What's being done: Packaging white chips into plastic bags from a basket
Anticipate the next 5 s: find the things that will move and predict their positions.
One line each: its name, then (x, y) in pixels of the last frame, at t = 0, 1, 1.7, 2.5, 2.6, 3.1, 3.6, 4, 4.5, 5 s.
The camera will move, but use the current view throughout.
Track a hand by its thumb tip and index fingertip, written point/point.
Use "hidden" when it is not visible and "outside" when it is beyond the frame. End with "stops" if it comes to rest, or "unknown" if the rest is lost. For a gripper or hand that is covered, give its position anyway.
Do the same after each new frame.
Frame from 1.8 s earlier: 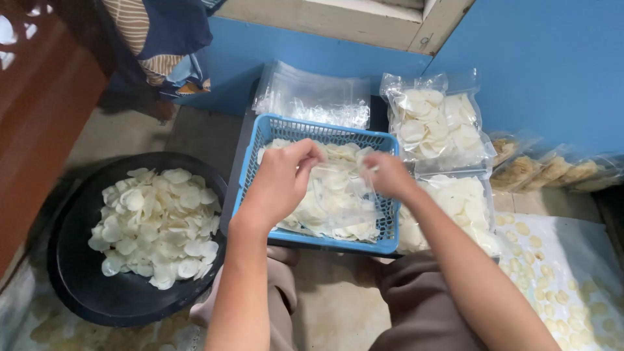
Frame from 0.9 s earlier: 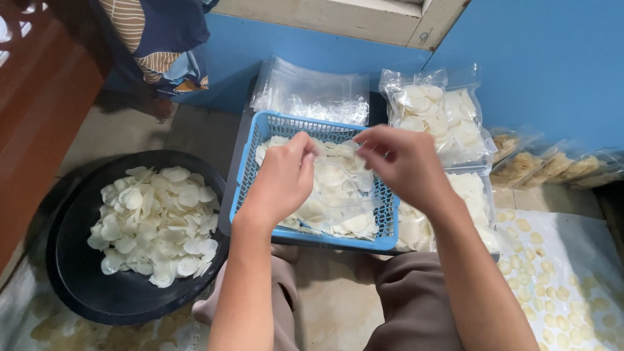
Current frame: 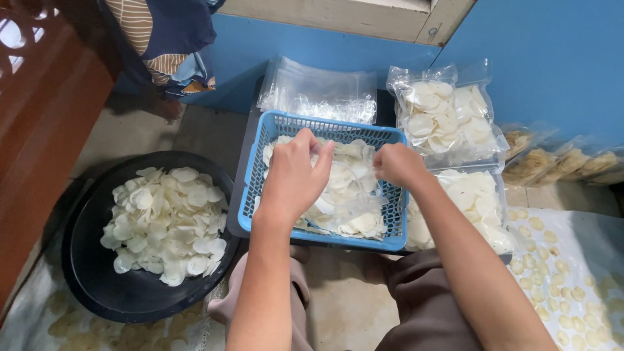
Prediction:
left hand: (331, 145)/(317, 162) (334, 142)/(334, 157) (335, 141)/(332, 156) (339, 141)/(336, 160) (337, 141)/(335, 160) (331, 140)/(330, 157) (332, 141)/(332, 156) (330, 140)/(328, 158) (333, 140)/(334, 164) (331, 140)/(329, 156)
right hand: (378, 173)/(378, 171) (381, 152)/(377, 148) (367, 214)/(371, 200) (397, 146)/(394, 148) (378, 164)/(366, 162) (404, 128)/(392, 129) (358, 176)/(355, 170) (375, 149)/(370, 147) (354, 178)/(334, 161) (378, 156)/(375, 143)

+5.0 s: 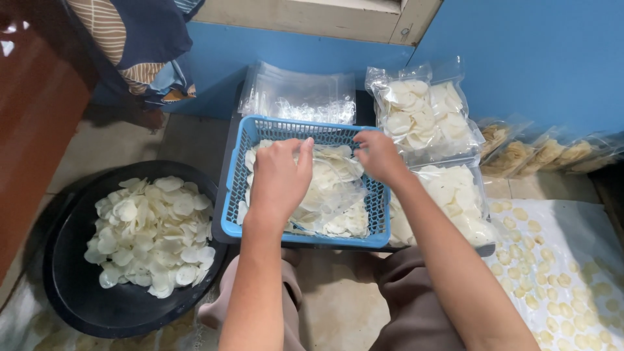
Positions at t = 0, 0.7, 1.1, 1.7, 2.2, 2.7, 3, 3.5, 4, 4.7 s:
clear zip bag of white chips: (327, 189) (328, 188) (327, 191) (326, 188) (327, 188) (327, 193) (327, 200) (331, 201) (328, 204) (334, 196)
left hand: (306, 142)/(307, 158) (307, 141)/(307, 160) (312, 143)/(312, 164) (304, 141)/(305, 162) (307, 141)/(307, 162) (309, 142)/(308, 163) (324, 146)/(323, 170) (329, 149)/(328, 173) (333, 155)/(337, 167) (330, 135)/(335, 156)
right hand: (359, 155)/(355, 142) (360, 164)/(357, 162) (348, 168)/(347, 158) (356, 172)/(348, 162) (347, 164)/(346, 164) (368, 138)/(369, 126) (336, 186)/(329, 189) (351, 189)/(337, 190) (334, 185)/(337, 192) (340, 168)/(322, 170)

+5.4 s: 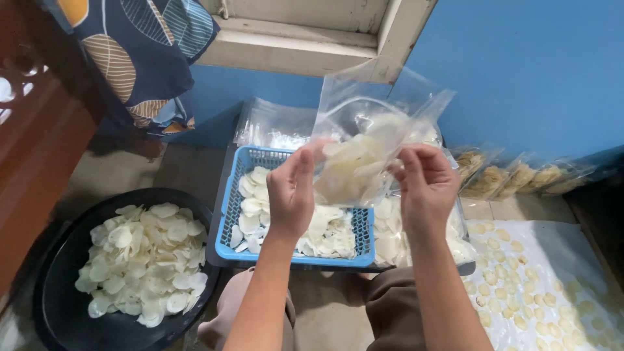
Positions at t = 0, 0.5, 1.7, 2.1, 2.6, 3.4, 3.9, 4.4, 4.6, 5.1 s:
clear zip bag of white chips: (366, 141) (370, 153) (387, 171) (387, 154) (382, 150) (384, 165) (385, 161) (344, 183) (344, 190) (305, 167)
left hand: (305, 151)/(331, 146) (308, 157)/(329, 168) (347, 164)/(365, 161) (353, 164)/(380, 144) (355, 173)/(363, 158) (358, 188)/(354, 177) (339, 161)/(344, 157) (319, 169)/(328, 171) (330, 169)/(334, 169) (269, 130)/(287, 154)
right hand: (407, 150)/(407, 149) (403, 148)/(399, 149) (462, 151)/(405, 129) (418, 148)/(387, 124) (436, 154)/(400, 136) (425, 154)/(394, 141) (423, 147)/(402, 134) (378, 193)/(391, 187) (384, 191)/(371, 179) (356, 177)/(332, 173)

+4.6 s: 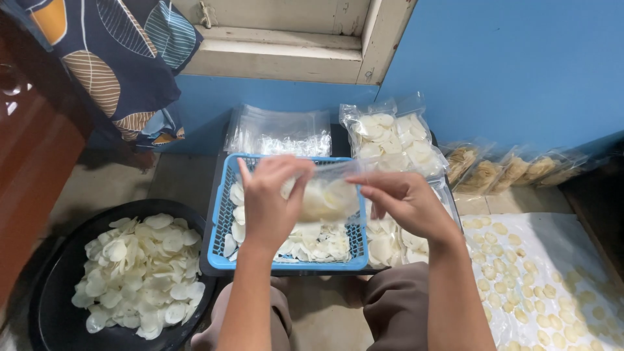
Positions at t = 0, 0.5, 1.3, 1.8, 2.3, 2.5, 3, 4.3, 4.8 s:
clear zip bag of white chips: (327, 193) (287, 172) (274, 178) (260, 183) (263, 180) (269, 179) (281, 184) (245, 180) (251, 185)
white chip: hidden hidden hidden hidden hidden (356, 145) (298, 186) hidden hidden
left hand: (311, 172)/(316, 172) (246, 138)/(270, 158) (238, 143)/(260, 161) (184, 157)/(225, 167) (187, 153)/(232, 162) (192, 151)/(238, 161) (248, 158)/(274, 158) (175, 162)/(223, 169) (177, 167)/(228, 168)
right hand: (365, 191)/(353, 180) (336, 180)/(314, 177) (318, 212)/(294, 201) (361, 145)/(353, 149) (322, 205)/(325, 195) (373, 150)/(373, 148) (325, 197)/(317, 182) (306, 167)/(302, 164) (283, 214)/(282, 208)

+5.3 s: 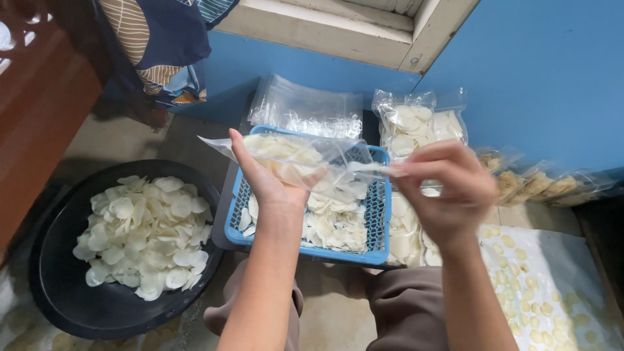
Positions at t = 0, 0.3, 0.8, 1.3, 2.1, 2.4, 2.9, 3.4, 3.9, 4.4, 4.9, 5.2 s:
clear zip bag of white chips: (297, 160) (308, 161) (314, 160) (313, 161) (311, 163) (326, 168) (322, 166) (348, 193) (333, 193) (290, 155) (277, 143) (279, 137)
white chip: (369, 169) (349, 170) hidden hidden hidden hidden hidden hidden hidden hidden hidden hidden
left hand: (232, 134)/(268, 130) (257, 124)/(284, 136) (265, 120)/(286, 130) (264, 119)/(286, 132) (268, 130)/(292, 131) (301, 133)/(318, 135) (280, 129)/(307, 136) (326, 168)/(350, 135) (333, 166)/(315, 155) (240, 144)/(259, 139) (234, 147)/(247, 127) (238, 144)/(250, 122)
right hand: (386, 175)/(399, 172) (364, 162)/(365, 178) (342, 183)/(342, 184) (351, 187)/(338, 185) (389, 219)/(367, 187) (371, 209)/(349, 196) (369, 250)/(356, 188) (357, 184)/(360, 187) (352, 194)/(351, 203) (347, 163)/(345, 154) (296, 204)/(296, 190) (350, 211)/(342, 214)

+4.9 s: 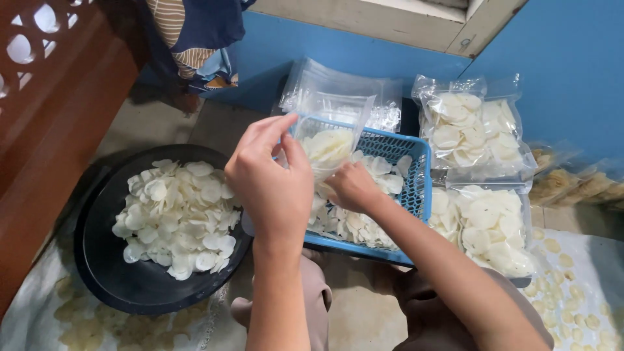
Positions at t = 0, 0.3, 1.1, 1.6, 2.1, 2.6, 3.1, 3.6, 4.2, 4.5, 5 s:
clear zip bag of white chips: (330, 135) (331, 128) (359, 175) (377, 176) (386, 180) (390, 198) (385, 197) (387, 192) (380, 167) (457, 107) (442, 105)
white chip: hidden hidden hidden (416, 174) (455, 155) hidden hidden hidden hidden hidden hidden
left hand: (283, 137)/(298, 116) (287, 134)/(301, 111) (321, 173)/(338, 153) (349, 173)/(364, 156) (358, 175)/(371, 155) (380, 175)/(404, 183) (377, 180)/(397, 167) (381, 183)/(401, 165) (345, 127)/(371, 111) (437, 195)/(418, 133) (441, 182)/(424, 142)
right hand: (328, 196)/(329, 182) (385, 207)/(376, 209) (385, 200)/(379, 193) (427, 191)/(420, 168) (463, 156)/(463, 130) (389, 193)/(388, 196) (390, 188)/(388, 189) (385, 205)/(392, 211) (416, 180)/(409, 179) (485, 139)/(462, 143) (499, 145)/(464, 122)

